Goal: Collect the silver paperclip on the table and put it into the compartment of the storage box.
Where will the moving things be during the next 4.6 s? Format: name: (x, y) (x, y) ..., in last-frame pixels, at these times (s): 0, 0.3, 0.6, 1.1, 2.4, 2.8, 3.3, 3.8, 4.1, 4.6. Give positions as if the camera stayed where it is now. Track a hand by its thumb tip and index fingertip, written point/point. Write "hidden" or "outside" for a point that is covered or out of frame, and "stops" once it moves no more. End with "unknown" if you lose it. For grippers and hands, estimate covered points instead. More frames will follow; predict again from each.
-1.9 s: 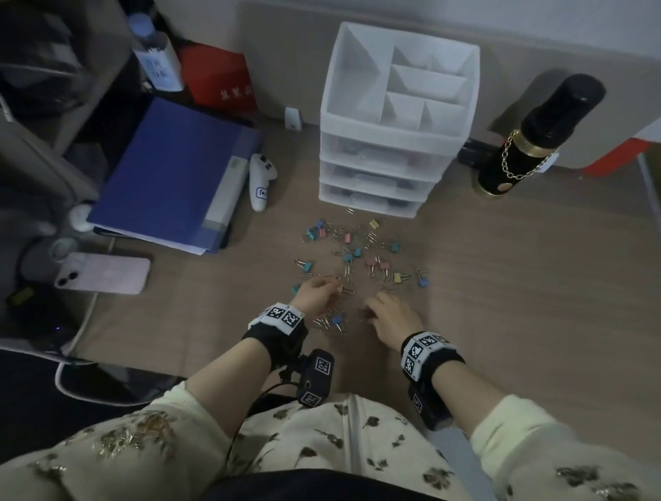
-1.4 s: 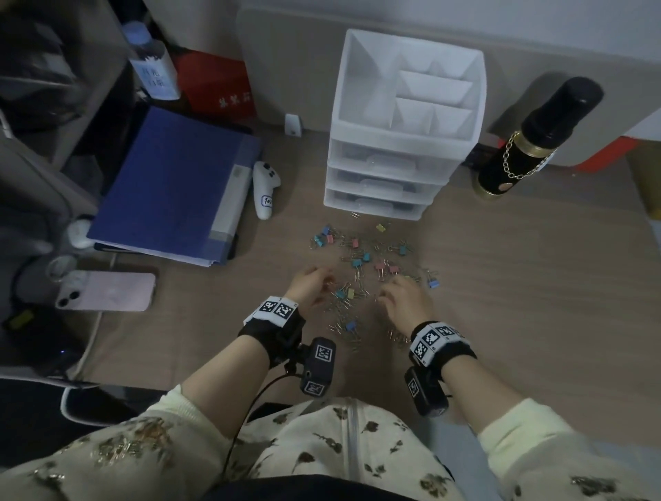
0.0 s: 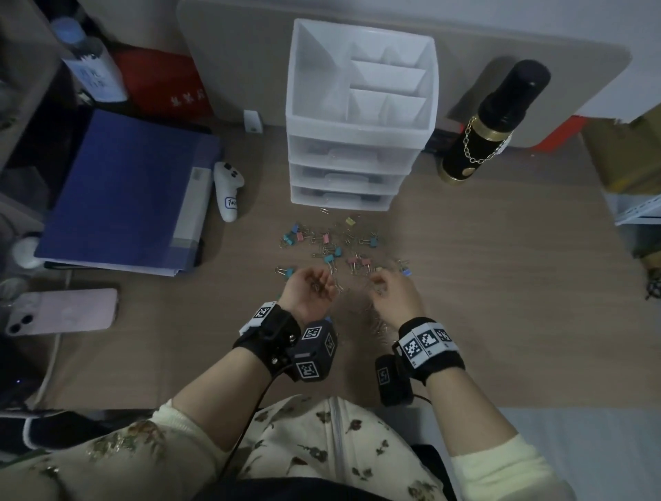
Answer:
bunch of silver paperclips: (316, 286) (319, 280) (318, 284) (315, 281) hidden (348, 274) (324, 276) stops
left hand: (318, 272)/(320, 275) (316, 266)/(322, 266) (314, 270)/(321, 269) (309, 268)/(319, 266) (348, 253)/(370, 252) (347, 254)/(363, 255) (326, 262)/(328, 261) (320, 262)/(324, 261) (323, 263)/(328, 263) (339, 261)/(352, 262)
right hand: (371, 293)/(367, 280) (372, 302)/(376, 280) (361, 311)/(390, 278) (373, 299)/(372, 295) (349, 259)/(347, 258) (356, 263)/(348, 255) (357, 283)/(353, 272) (355, 297)/(352, 298) (359, 296)/(354, 300) (346, 265)/(342, 261)

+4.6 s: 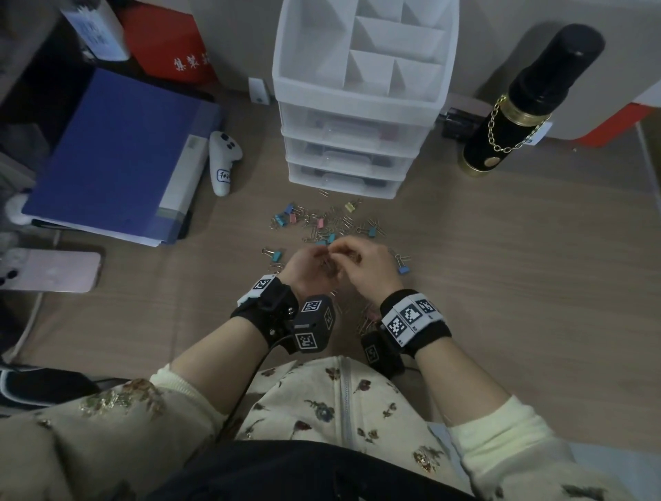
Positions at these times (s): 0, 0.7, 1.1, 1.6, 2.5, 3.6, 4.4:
left hand: (330, 248)/(342, 250) (316, 251)/(313, 255) (313, 252)/(319, 252) (311, 251)/(324, 252) (304, 252)/(303, 256) (311, 251)/(322, 254) (318, 258)/(313, 261)
right hand: (333, 253)/(329, 248) (352, 313)/(349, 277) (348, 297)/(348, 296) (354, 283)/(355, 282) (336, 323)/(332, 278) (344, 253)/(343, 256) (362, 311)/(361, 304)

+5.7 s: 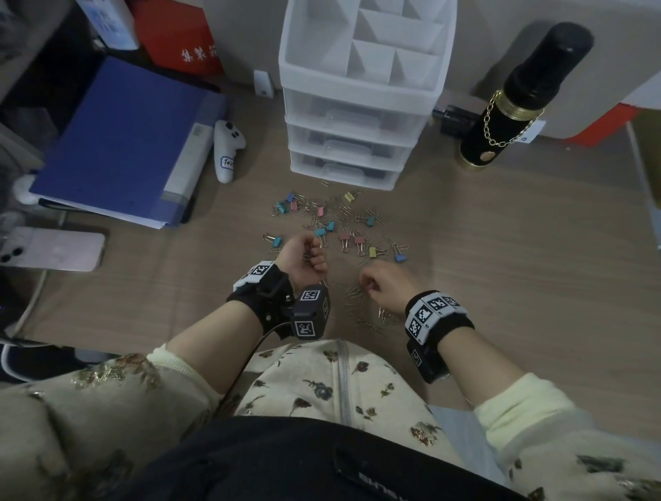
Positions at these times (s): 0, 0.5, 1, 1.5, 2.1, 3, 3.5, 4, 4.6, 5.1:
bunch of silver paperclips: (308, 255) (307, 254) (308, 255) (317, 258) (313, 261) (321, 260) (313, 261) (313, 261) (314, 259) (321, 266)
left hand: (317, 241)/(314, 245) (313, 241)/(313, 245) (313, 240)/(313, 244) (317, 245)/(330, 244) (320, 244)/(317, 248) (322, 245)/(336, 247) (317, 247)/(317, 248) (317, 247)/(320, 248) (317, 246)/(321, 248) (324, 254)/(330, 253)
right hand: (372, 288)/(364, 287) (358, 277)/(355, 259) (356, 294)/(350, 286) (345, 259)/(344, 260) (343, 266)/(345, 256) (351, 254)/(347, 256) (356, 272)/(356, 259) (365, 296)/(363, 286) (365, 290)/(361, 287) (382, 338)/(377, 290)

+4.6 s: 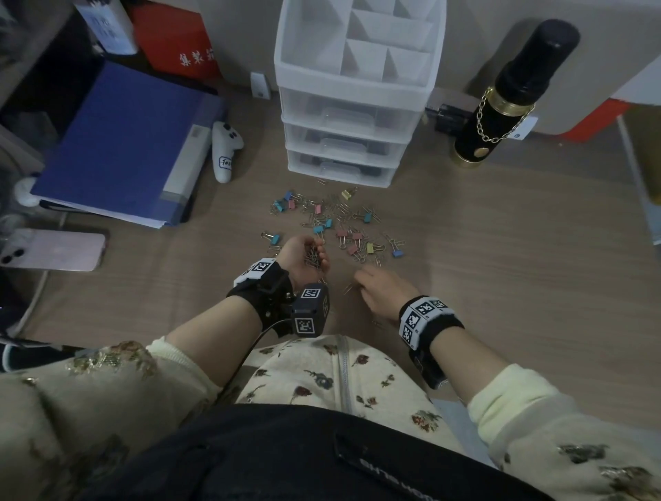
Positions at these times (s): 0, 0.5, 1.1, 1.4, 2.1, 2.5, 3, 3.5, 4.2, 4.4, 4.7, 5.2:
bunch of silver paperclips: (312, 255) (319, 262) (318, 259) (321, 260) (320, 261) (317, 260) (322, 263) (325, 262) (321, 261) (322, 260) (323, 262) (329, 266)
left hand: (315, 243)/(319, 244) (322, 250)/(328, 249) (321, 247)/(326, 247) (323, 248)/(331, 248) (323, 250)/(328, 250) (321, 250)/(326, 249) (325, 250)/(331, 250) (328, 244)/(334, 247) (330, 249)/(327, 253) (331, 247)/(329, 252) (329, 248)/(331, 252) (330, 250)/(343, 255)
right hand: (363, 285)/(360, 282) (380, 332)/(375, 285) (373, 301)/(377, 300) (363, 268)/(365, 267) (352, 319)/(360, 272) (359, 294)/(360, 286) (359, 260)/(359, 259) (335, 251)/(323, 240) (365, 310)/(367, 285) (372, 304)/(368, 292) (380, 307)/(370, 295) (343, 251)/(341, 248)

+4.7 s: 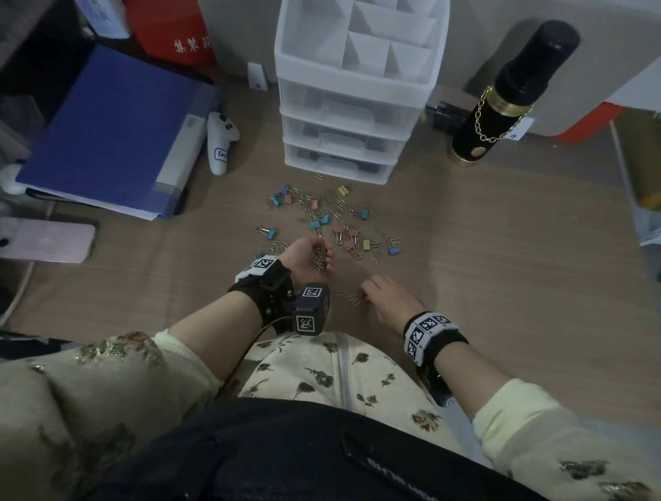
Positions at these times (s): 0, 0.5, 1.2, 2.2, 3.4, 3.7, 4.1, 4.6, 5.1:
bunch of silver paperclips: (319, 258) (326, 261) (312, 258) (315, 258) (311, 257) (315, 260) (317, 260) (309, 215) (320, 37)
left hand: (325, 244)/(328, 248) (326, 246)/(339, 252) (320, 247)/(319, 250) (317, 247)/(323, 248) (314, 245)/(319, 248) (316, 247)/(325, 248) (321, 246)/(334, 251) (319, 204)/(313, 207) (322, 16)/(332, 8)
right hand: (375, 304)/(365, 292) (341, 247)/(338, 244) (384, 307)/(381, 287) (374, 286)/(372, 288) (357, 300)/(355, 297) (354, 288)/(353, 290) (334, 255)/(327, 251) (357, 208)/(349, 205) (384, 17)/(373, 7)

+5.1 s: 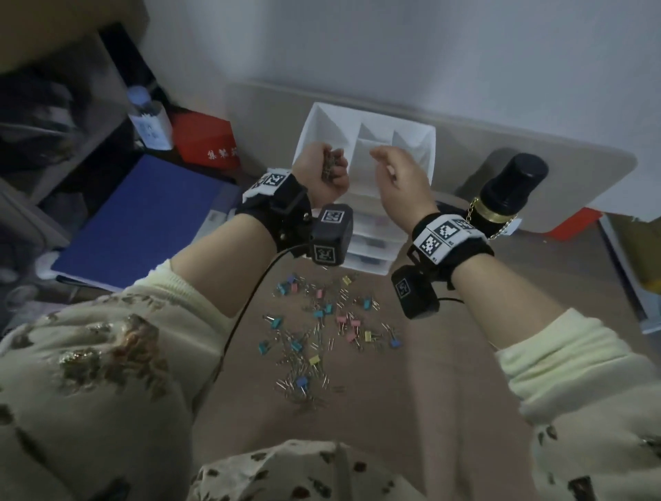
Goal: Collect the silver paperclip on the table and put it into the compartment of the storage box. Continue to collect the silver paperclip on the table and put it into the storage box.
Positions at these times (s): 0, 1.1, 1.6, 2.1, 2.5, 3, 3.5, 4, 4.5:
left hand: (331, 156)/(338, 155) (320, 151)/(341, 157) (305, 251)/(318, 253) (277, 292)/(290, 293) (259, 301)/(271, 302) (268, 313)/(277, 309) (277, 312)/(285, 311) (306, 306)/(313, 312) (283, 316)/(291, 317)
right hand: (381, 161)/(372, 151) (352, 202)/(343, 193) (331, 309)/(321, 304) (313, 353)/(303, 349) (316, 355)/(306, 341) (290, 372)/(286, 348) (321, 356)/(311, 352) (301, 315)/(294, 311) (316, 354)/(306, 338)

